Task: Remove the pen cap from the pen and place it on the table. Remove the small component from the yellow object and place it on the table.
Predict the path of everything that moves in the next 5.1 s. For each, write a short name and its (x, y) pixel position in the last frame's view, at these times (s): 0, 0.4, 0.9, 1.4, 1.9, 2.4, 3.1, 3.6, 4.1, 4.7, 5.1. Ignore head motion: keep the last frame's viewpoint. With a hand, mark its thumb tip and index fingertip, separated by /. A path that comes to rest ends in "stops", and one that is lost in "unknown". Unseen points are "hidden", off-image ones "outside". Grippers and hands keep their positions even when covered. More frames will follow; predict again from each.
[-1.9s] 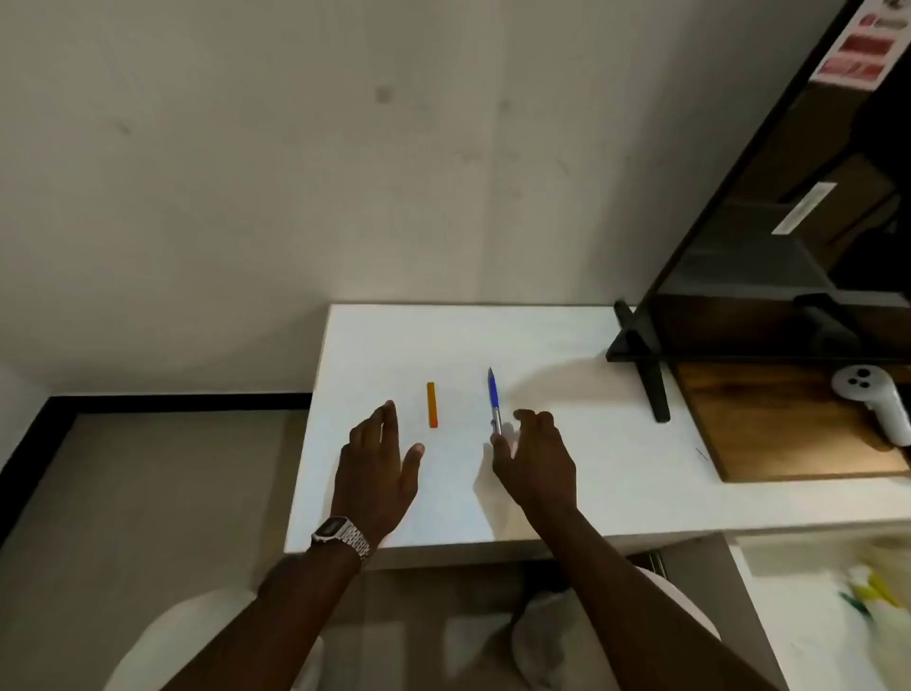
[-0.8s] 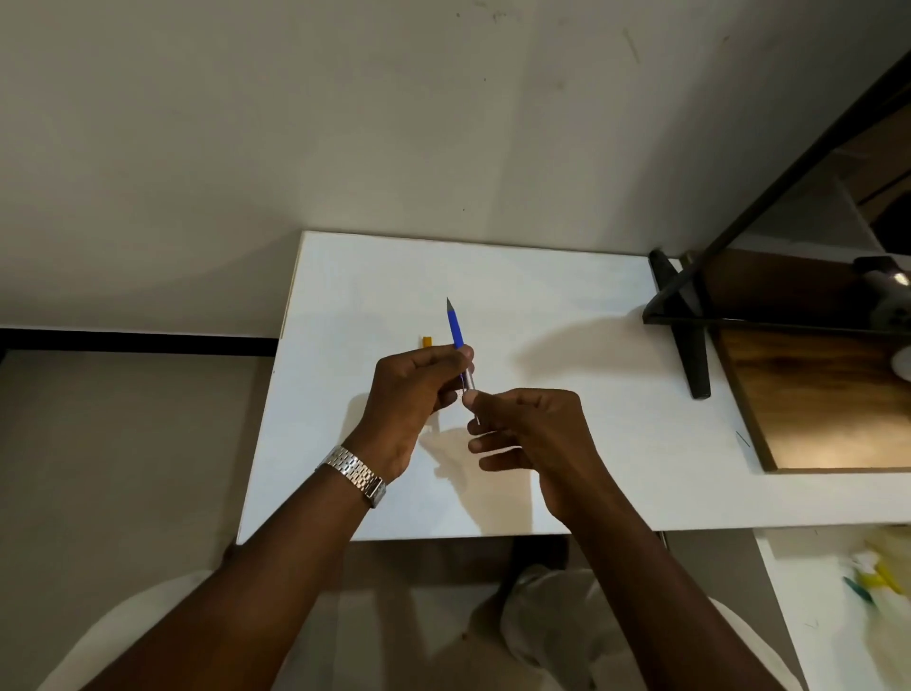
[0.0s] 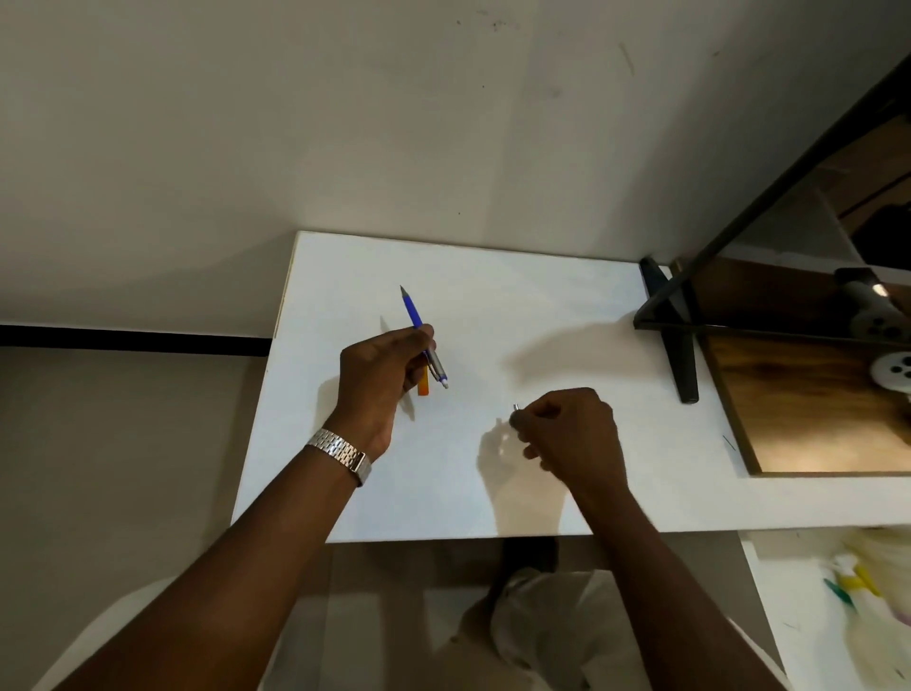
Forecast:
blue and silver mechanical pencil: (424, 338) (435, 343) (443, 346) (434, 342) (460, 354) (488, 359) stops
small silver pencil cap: (515, 409) (534, 404) stops
tiny pencil eraser plug: (446, 386) (454, 395) (460, 399) (475, 420) (489, 440) stops
yellow lead refill case: (423, 376) (423, 376) (423, 376) (423, 376) (423, 376) (423, 376) (423, 376) (397, 367) (389, 338) (377, 331) (385, 335)
left hand: (427, 333)/(433, 336) (442, 342)/(445, 347) (446, 343)/(449, 349) (440, 341)/(444, 346) (468, 356)/(470, 356) (456, 360)/(459, 358) (407, 345)/(405, 341) (404, 343)/(399, 343) (399, 335)/(403, 339) (387, 322)/(384, 322) (396, 327)/(392, 326)
right hand: (517, 418)/(519, 435) (532, 403)/(540, 414) (458, 399)/(454, 413) (494, 439)/(503, 457) (474, 387)/(479, 387) (493, 384)/(490, 386) (457, 361)/(472, 372) (409, 381)/(426, 398) (408, 368)/(408, 379) (413, 402)/(412, 416) (419, 397)/(421, 405)

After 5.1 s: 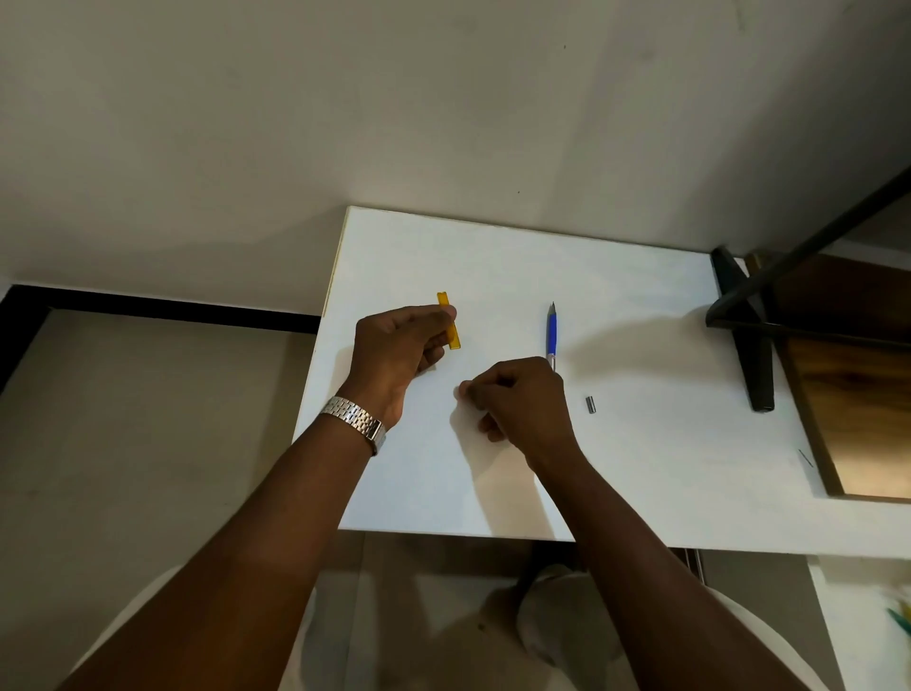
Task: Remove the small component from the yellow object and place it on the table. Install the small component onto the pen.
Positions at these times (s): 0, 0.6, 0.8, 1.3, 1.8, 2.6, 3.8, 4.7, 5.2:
blue and silver mechanical pencil: (552, 352) (552, 352) (552, 352) (552, 352) (552, 352) (553, 351) (501, 303) (522, 309) (522, 312)
yellow lead refill case: (448, 321) (477, 312) (467, 310) (462, 350) (470, 344) (485, 334) stops
thin pencil lead: hidden hidden hidden (548, 342) (539, 352) (577, 329) (545, 340) hidden hidden
left hand: (451, 311)/(446, 310) (475, 310)/(476, 299) (464, 306)/(464, 296) (462, 341)/(450, 342) (490, 342)/(476, 341) (566, 363)/(537, 354) (514, 312)/(517, 311) (532, 318)/(537, 318) (529, 322)/(538, 322)
right hand: (469, 386)/(470, 395) (483, 357)/(461, 353) (480, 365)/(465, 357) (562, 370)/(563, 357) (559, 367)/(551, 364) (583, 348)/(588, 341) (565, 354)/(553, 366) (560, 345)/(566, 331) (538, 443)/(562, 432)

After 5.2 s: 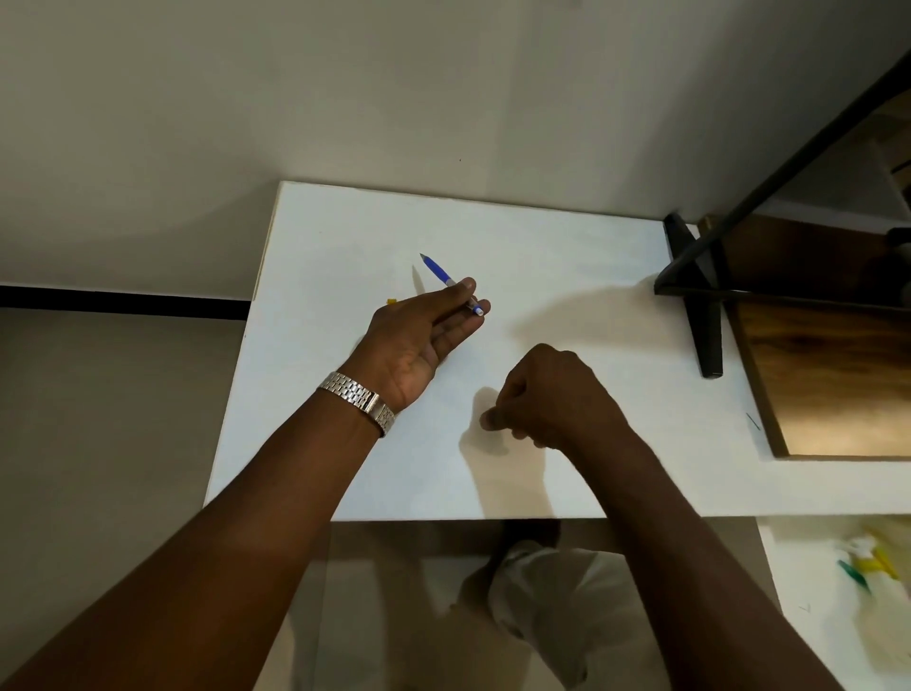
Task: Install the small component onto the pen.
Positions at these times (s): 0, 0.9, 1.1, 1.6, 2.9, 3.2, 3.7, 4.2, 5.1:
small silver pencil cap: (538, 378) (538, 378) (538, 378) (538, 378) (538, 378) (538, 374) (514, 354) (482, 328) (490, 329)
tiny pencil eraser plug: (487, 419) (483, 318) (483, 319) (484, 318) (485, 320) (487, 324) (486, 321) hidden hidden
right hand: (483, 421)/(508, 409) (501, 323)/(481, 309) (494, 325)/(481, 313) (489, 319)/(486, 315) (531, 343)/(545, 331) (542, 383)/(554, 373) (513, 343)/(519, 354) (492, 332)/(480, 326) (498, 331)/(496, 321)

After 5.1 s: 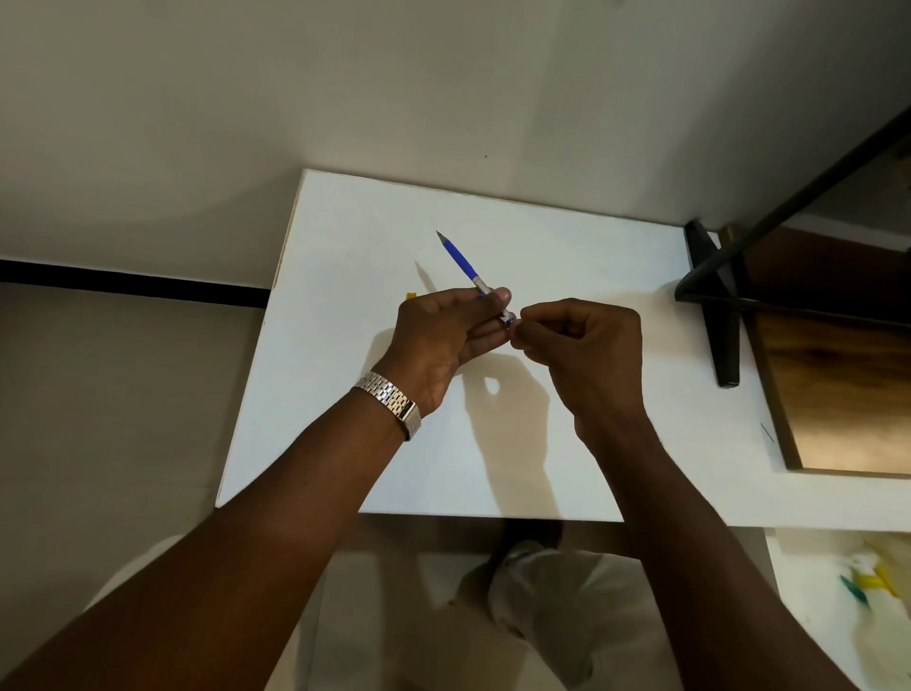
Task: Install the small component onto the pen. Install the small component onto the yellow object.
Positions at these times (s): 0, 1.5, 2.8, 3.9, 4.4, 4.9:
blue and silver mechanical pencil: (477, 279) (538, 315) (545, 325) stops
small silver pencil cap: (514, 328) hidden (563, 379) stops
yellow lead refill case: (410, 296) hidden (410, 293) (424, 284) (429, 287) (439, 300)
small orange case cap: hidden hidden hidden (443, 313) (445, 322) (440, 332)
left hand: (502, 301)/(501, 298) (487, 315)/(495, 321) (427, 288)/(414, 291) (442, 286)/(430, 286) (444, 291)/(430, 289) (450, 305)/(443, 313)
right hand: (521, 330)/(520, 320) (537, 355)/(546, 349) (428, 365)/(434, 368) (448, 323)/(450, 310) (450, 330)/(452, 320) (446, 337)/(447, 332)

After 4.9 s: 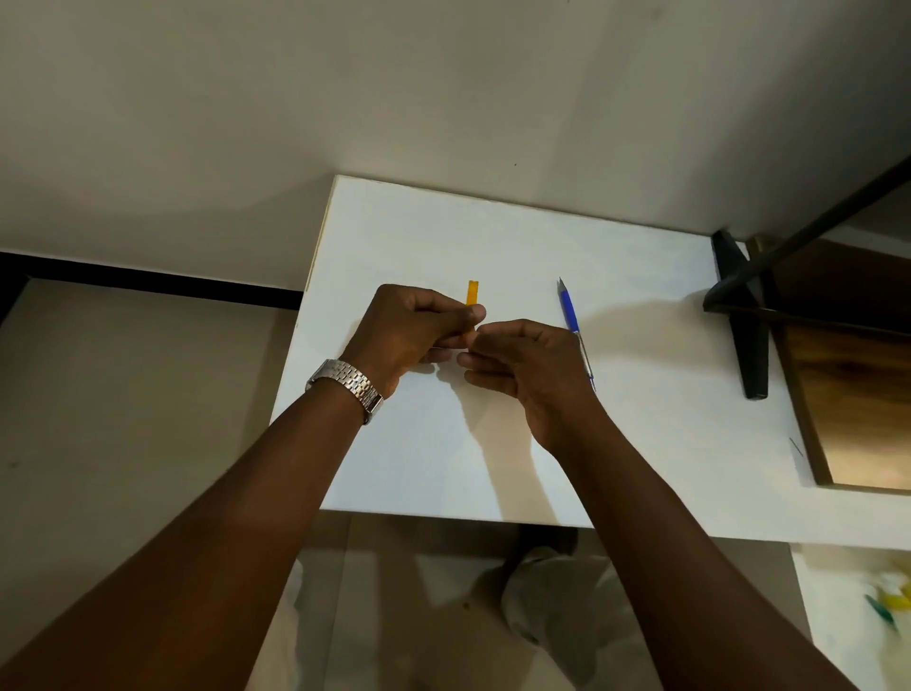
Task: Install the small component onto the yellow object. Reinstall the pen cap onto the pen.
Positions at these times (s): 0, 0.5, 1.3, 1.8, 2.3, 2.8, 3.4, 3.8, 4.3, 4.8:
blue and silver mechanical pencil: (575, 332) (575, 332) (575, 334) (557, 291) (585, 313) (577, 332) (569, 333) (570, 332) (568, 332) (563, 355)
small silver pencil cap: (591, 387) (591, 387) hidden hidden (621, 246) (598, 265) (590, 266) (591, 266) (598, 265) (571, 294)
yellow lead refill case: (471, 306) (455, 331) hidden hidden (487, 321) stops
left hand: (480, 311)/(472, 318) (469, 333)/(444, 353) (506, 334)/(488, 331) (530, 327)/(526, 282) (572, 352)/(564, 347) (568, 347)/(569, 354) (559, 349)/(565, 350) (558, 354)/(565, 351) (553, 354)/(560, 353) (568, 370)/(566, 362)
right hand: (475, 343)/(477, 338) (454, 364)/(460, 358) (574, 362)/(585, 347) (573, 317)/(570, 304) (597, 286)/(596, 264) (586, 297)/(591, 257) (576, 295)/(579, 259) (578, 294)/(581, 260) (590, 289)/(593, 258) (571, 310)/(566, 310)

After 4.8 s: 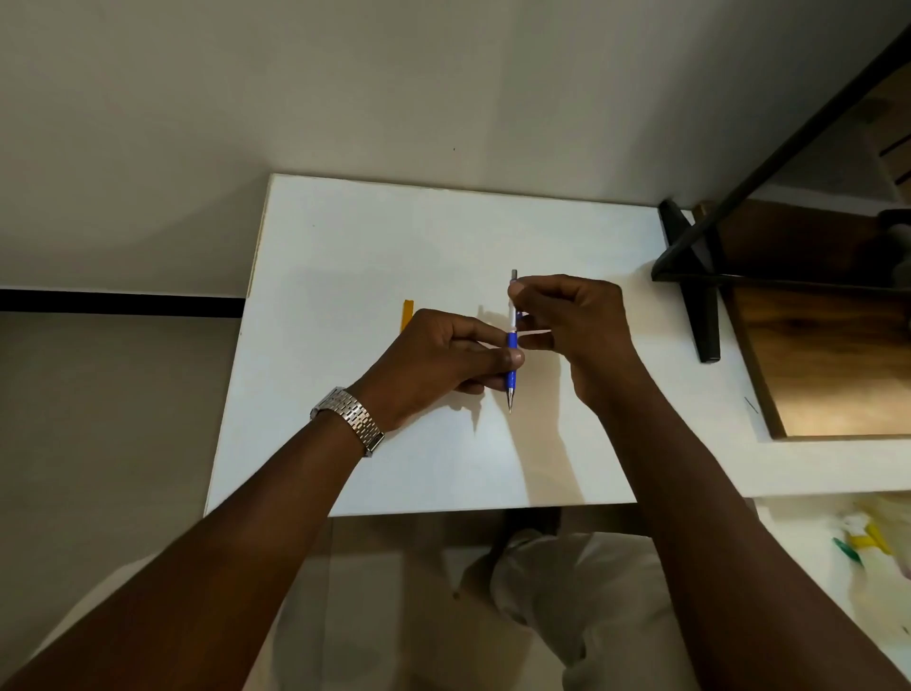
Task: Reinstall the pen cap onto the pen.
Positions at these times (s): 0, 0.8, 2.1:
blue and silver mechanical pencil: (512, 338) (473, 350) (472, 347)
small silver pencil cap: (514, 275) (473, 295) (470, 293)
left hand: (517, 351)/(516, 344) (446, 325)/(435, 331) (433, 331)/(416, 303)
right hand: (518, 292)/(514, 292) (472, 329)/(482, 323) (489, 318)/(477, 320)

